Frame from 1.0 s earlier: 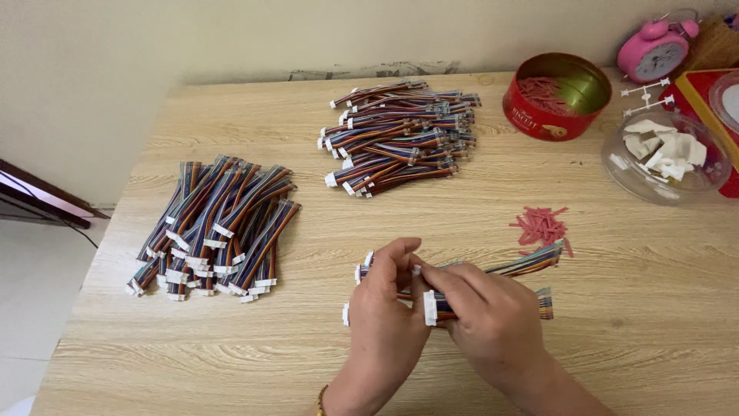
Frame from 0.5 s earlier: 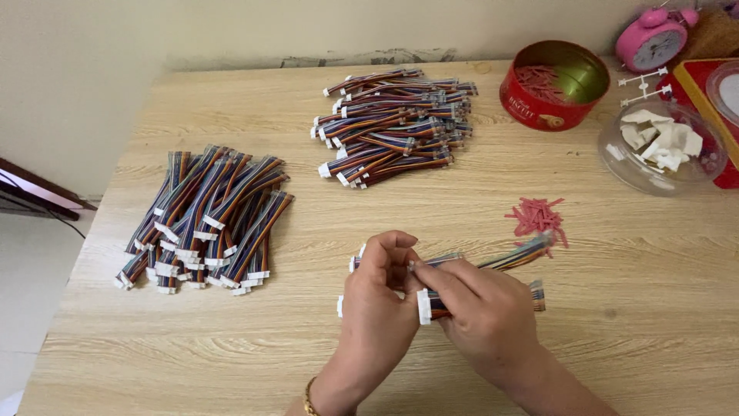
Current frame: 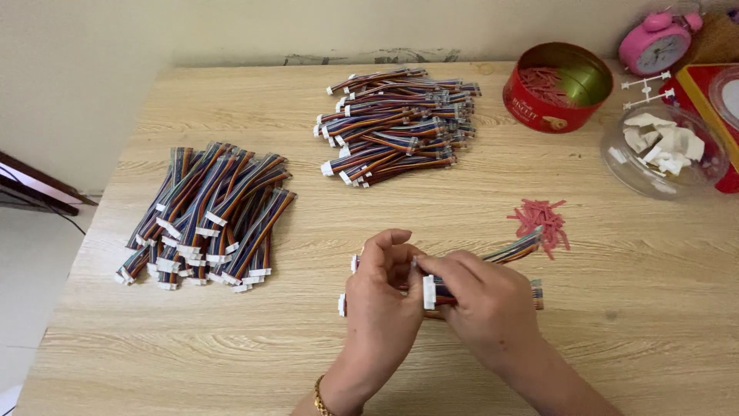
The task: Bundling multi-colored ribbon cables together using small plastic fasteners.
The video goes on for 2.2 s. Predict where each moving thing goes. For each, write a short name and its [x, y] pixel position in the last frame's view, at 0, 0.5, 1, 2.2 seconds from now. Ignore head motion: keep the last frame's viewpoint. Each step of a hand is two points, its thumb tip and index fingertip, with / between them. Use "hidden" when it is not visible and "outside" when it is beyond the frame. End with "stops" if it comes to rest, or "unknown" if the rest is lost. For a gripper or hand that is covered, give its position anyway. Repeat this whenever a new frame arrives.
left hand: [418, 266]/[406, 235] [422, 271]/[411, 233] [415, 270]/[402, 230] [419, 272]/[415, 257]
right hand: [433, 297]/[426, 259] [447, 300]/[428, 254] [444, 302]/[428, 260] [450, 284]/[460, 278]

